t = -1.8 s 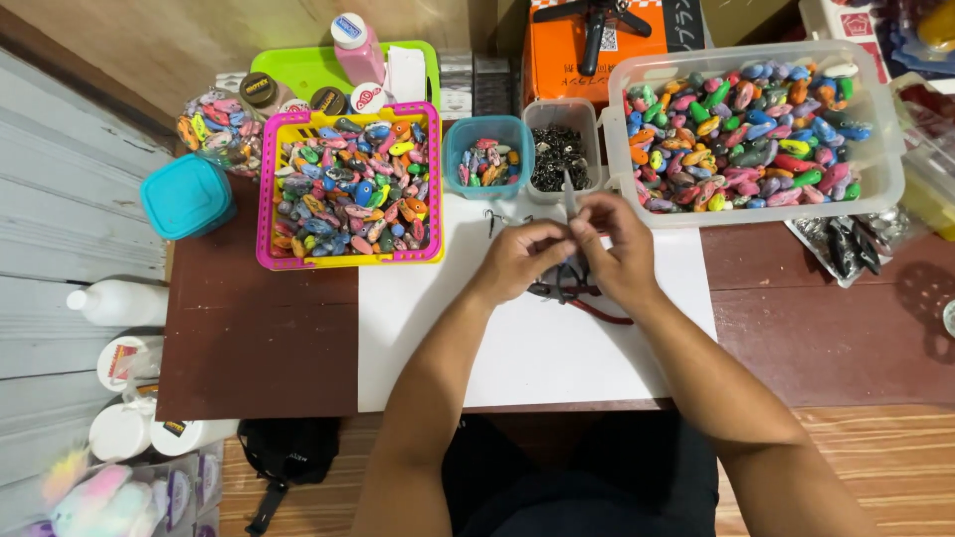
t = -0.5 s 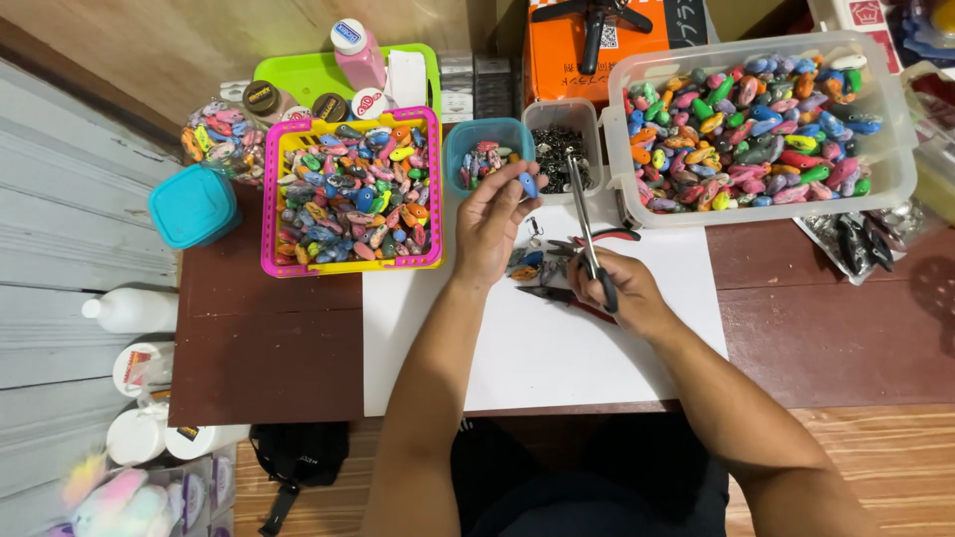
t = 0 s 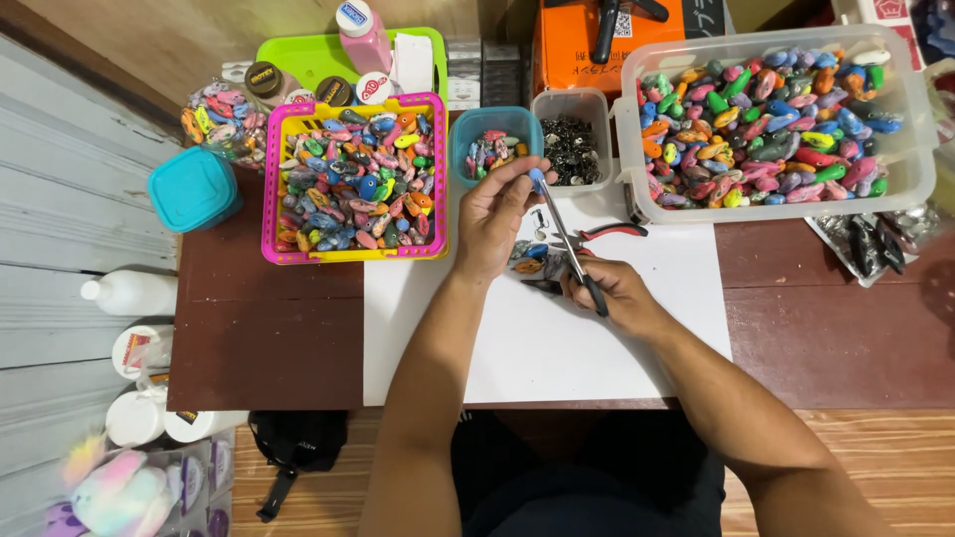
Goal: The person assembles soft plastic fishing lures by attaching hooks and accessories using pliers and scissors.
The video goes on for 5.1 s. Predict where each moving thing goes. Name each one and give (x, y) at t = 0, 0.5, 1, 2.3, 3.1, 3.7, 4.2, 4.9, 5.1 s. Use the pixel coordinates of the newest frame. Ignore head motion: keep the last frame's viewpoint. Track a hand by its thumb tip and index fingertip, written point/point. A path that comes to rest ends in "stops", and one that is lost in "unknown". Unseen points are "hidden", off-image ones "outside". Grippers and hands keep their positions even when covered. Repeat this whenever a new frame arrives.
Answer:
black-handled scissors: (570, 249) (572, 249) (572, 250) (573, 249) (577, 248) (573, 248) (590, 231) (580, 236) (580, 236)
small blue soft lure: (537, 178) (538, 178) (536, 179) (533, 181) (520, 168) (527, 174) (530, 178) (546, 203) (547, 206)
left hand: (522, 185)/(533, 160) (528, 185)/(541, 165) (527, 186)/(540, 166) (527, 186)/(538, 167) (508, 173)/(505, 135) (518, 180)/(517, 143) (521, 182)/(534, 163) (537, 213)/(538, 197) (538, 216)/(539, 201)
right hand: (573, 293)/(568, 295) (576, 293)/(574, 296) (575, 292)/(577, 295) (581, 288)/(586, 298) (595, 290)/(585, 297) (587, 286)/(581, 297) (588, 276)/(621, 272) (591, 272)/(618, 248) (591, 271)/(618, 249)

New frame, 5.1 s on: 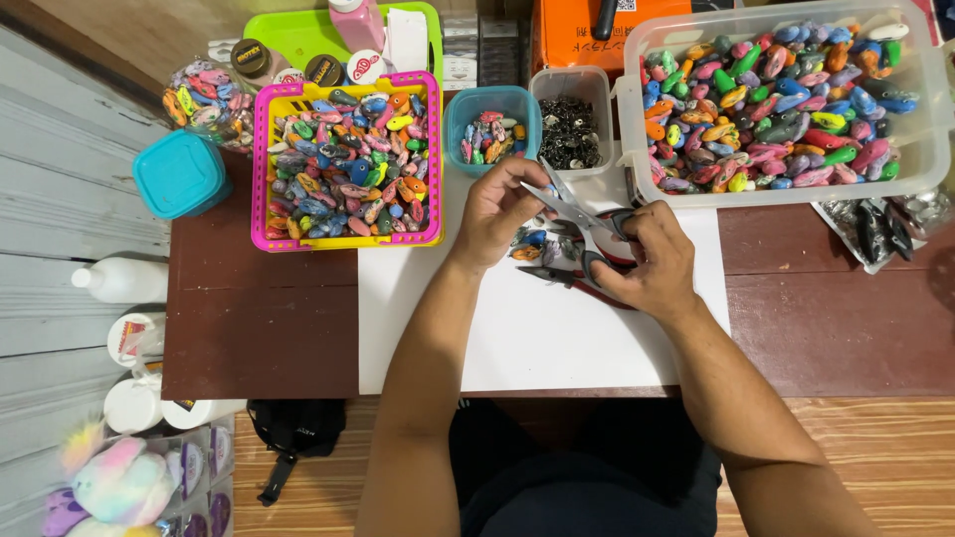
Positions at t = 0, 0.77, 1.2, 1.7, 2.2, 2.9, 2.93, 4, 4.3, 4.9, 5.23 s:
black-handled scissors: (585, 221) (582, 220) (580, 221) (579, 218) (579, 218) (579, 222) (579, 221) (601, 204) stops
left hand: (541, 200)/(542, 184) (542, 200)/(541, 182) (542, 204)/(543, 187) (541, 205)/(542, 191) (543, 200)/(541, 186) (544, 193)/(544, 185) (544, 193)/(544, 185) (560, 188)/(555, 164) (554, 186)/(555, 166) (557, 186)/(553, 155) (556, 187)/(553, 154)
right hand: (597, 257)/(625, 234) (596, 258)/(624, 233) (595, 259)/(623, 233) (595, 257)/(623, 236) (595, 257)/(622, 243) (592, 258)/(621, 249) (592, 258)/(621, 249) (601, 236)/(616, 243) stops

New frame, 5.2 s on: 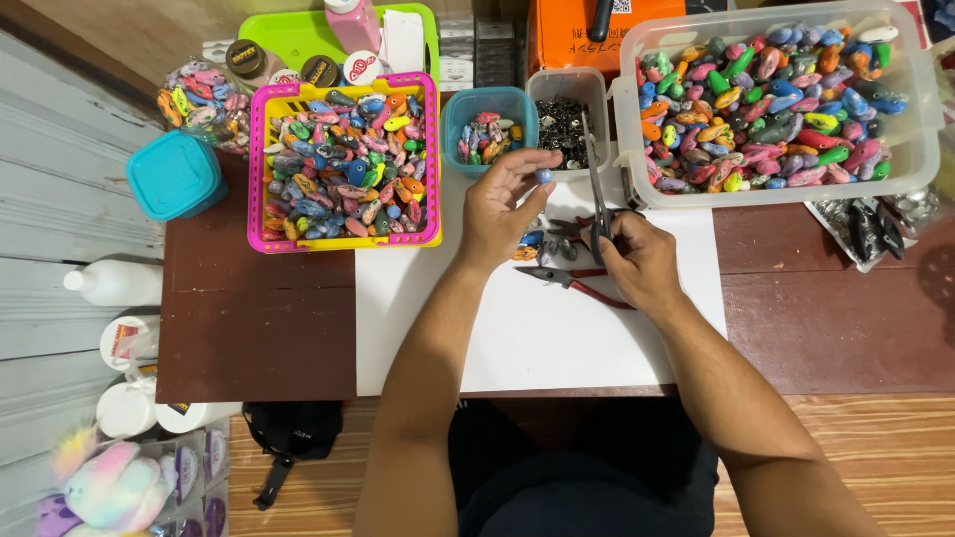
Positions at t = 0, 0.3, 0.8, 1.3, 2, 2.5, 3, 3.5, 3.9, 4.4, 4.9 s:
black-handled scissors: (598, 201) (596, 198) (588, 198) (573, 203) (620, 227) (615, 236) stops
small blue soft lure: (543, 176) (542, 178) (519, 177) hidden hidden hidden hidden hidden hidden (535, 219) (528, 218)
red-handled needle-nose pliers: (561, 276) (561, 276) (561, 276) (561, 276) (561, 276) (574, 278) (572, 296) (572, 305) stops
small metal hook clasp: hidden hidden hidden (539, 194) (539, 194) (539, 194) (539, 194) (539, 194) (555, 197) (575, 202) (570, 207)
left hand: (552, 188)/(549, 155) (549, 188)/(548, 155) (536, 184)/(531, 166) (514, 213)/(522, 203) (498, 202)/(497, 182) (532, 221)/(525, 212) (522, 212)/(521, 204) (518, 209)/(518, 200) (548, 197)/(530, 203) (569, 212)/(568, 210) (558, 209)/(561, 202)
right hand: (595, 236)/(607, 245) (597, 235)/(613, 245) (590, 223)/(619, 237) (591, 223)/(612, 207) (650, 227)/(660, 218) (583, 284)/(587, 260) (588, 288)/(587, 269) (596, 267)/(591, 259) (612, 226)/(616, 215) (578, 219)/(590, 206) (583, 221)/(588, 215)

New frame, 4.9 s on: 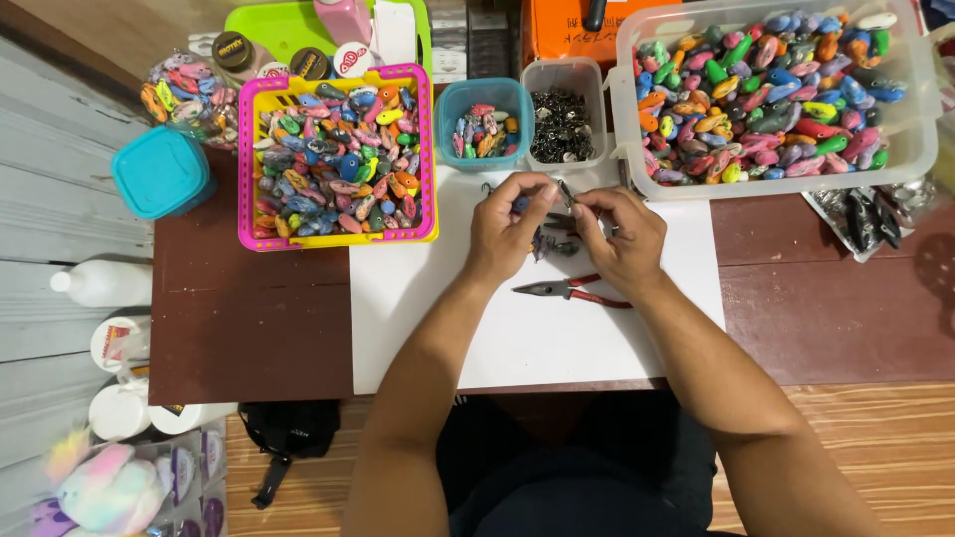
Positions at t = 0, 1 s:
right hand: (577, 206)/(582, 199) (642, 210)/(633, 199)

